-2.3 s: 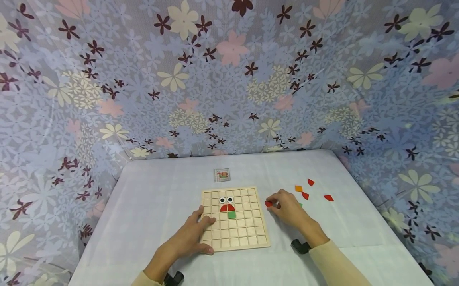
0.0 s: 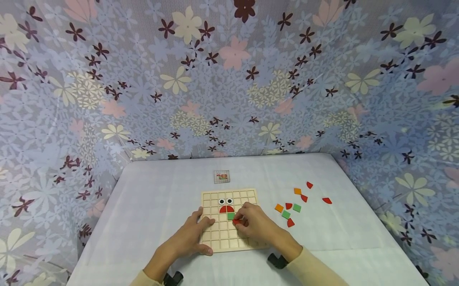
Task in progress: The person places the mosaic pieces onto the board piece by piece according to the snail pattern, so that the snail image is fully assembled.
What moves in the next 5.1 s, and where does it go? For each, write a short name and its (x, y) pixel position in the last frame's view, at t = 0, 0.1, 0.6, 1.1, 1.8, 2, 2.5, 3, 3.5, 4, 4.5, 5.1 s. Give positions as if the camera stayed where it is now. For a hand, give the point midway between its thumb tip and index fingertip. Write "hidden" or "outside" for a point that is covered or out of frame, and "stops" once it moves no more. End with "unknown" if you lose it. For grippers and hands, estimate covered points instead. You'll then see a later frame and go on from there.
right hand: (242, 223) (240, 224) (237, 227) (237, 226) (238, 226) (238, 225) (242, 222) (260, 215) (281, 212) (290, 215) (289, 216) (286, 216)

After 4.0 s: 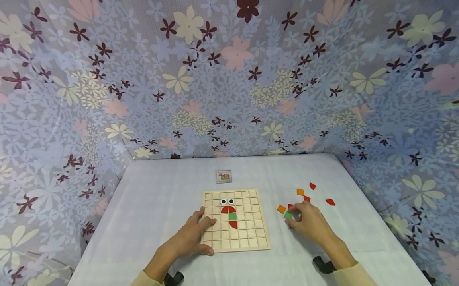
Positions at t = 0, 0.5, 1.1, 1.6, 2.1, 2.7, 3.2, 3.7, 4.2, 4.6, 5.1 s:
green square tile: (288, 214) (288, 215) (285, 215) (270, 217) (251, 225) (241, 226) stops
right hand: (292, 217) (291, 217) (288, 217) (274, 219) (255, 225) (248, 225) (248, 225) (247, 225) (257, 217) (275, 208) (298, 205)

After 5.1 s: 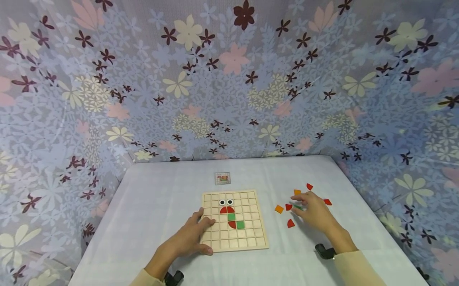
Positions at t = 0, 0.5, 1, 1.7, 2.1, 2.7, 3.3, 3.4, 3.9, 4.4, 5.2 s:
green square tile: (297, 209) (297, 208) (296, 209) (296, 208) (293, 208) (277, 213) (260, 222) (258, 222) (250, 225) stops
right hand: (295, 205) (299, 209) (299, 209) (299, 209) (295, 208) (280, 214) (263, 223) (262, 223) (256, 225) stops

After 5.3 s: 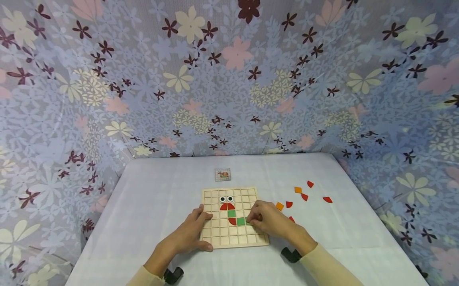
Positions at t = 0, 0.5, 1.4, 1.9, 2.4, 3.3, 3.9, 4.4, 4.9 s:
red quarter-circle tile: (289, 204) (289, 204) (289, 204) (289, 204) (287, 205) (287, 204) (277, 203) (266, 208) (258, 215)
right hand: (255, 222) (261, 218) (281, 208) (289, 207) (289, 206) (291, 203) (281, 202) (270, 207) (263, 213)

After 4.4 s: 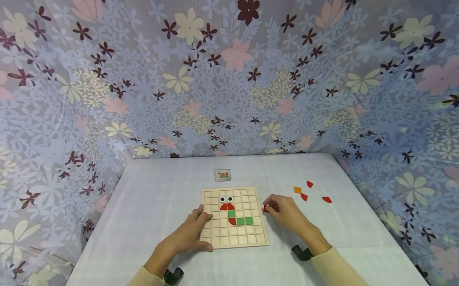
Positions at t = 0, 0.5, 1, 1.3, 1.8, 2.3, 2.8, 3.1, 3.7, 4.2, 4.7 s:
red quarter-circle tile: (265, 208) (258, 215) (257, 220) stops
left hand: (220, 231) (220, 231) (220, 231) (219, 231) (220, 231) (220, 230) (217, 220) stops
right hand: (270, 207) (263, 213) (261, 217) (261, 218) (262, 221) (262, 221) (263, 220) (267, 218) (286, 201) (300, 192) (301, 192)

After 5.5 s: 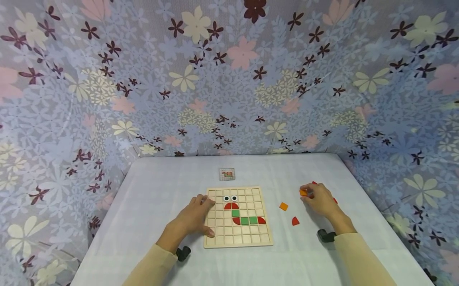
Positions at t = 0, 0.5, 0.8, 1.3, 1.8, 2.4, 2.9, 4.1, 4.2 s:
red quarter-circle tile: (311, 195) (307, 198) (303, 200) (291, 200) (275, 198) (250, 203) (244, 205) stops
right hand: (306, 194) (310, 198) (306, 202) (294, 203) (278, 200) (255, 201) (249, 202) (250, 205) (251, 205)

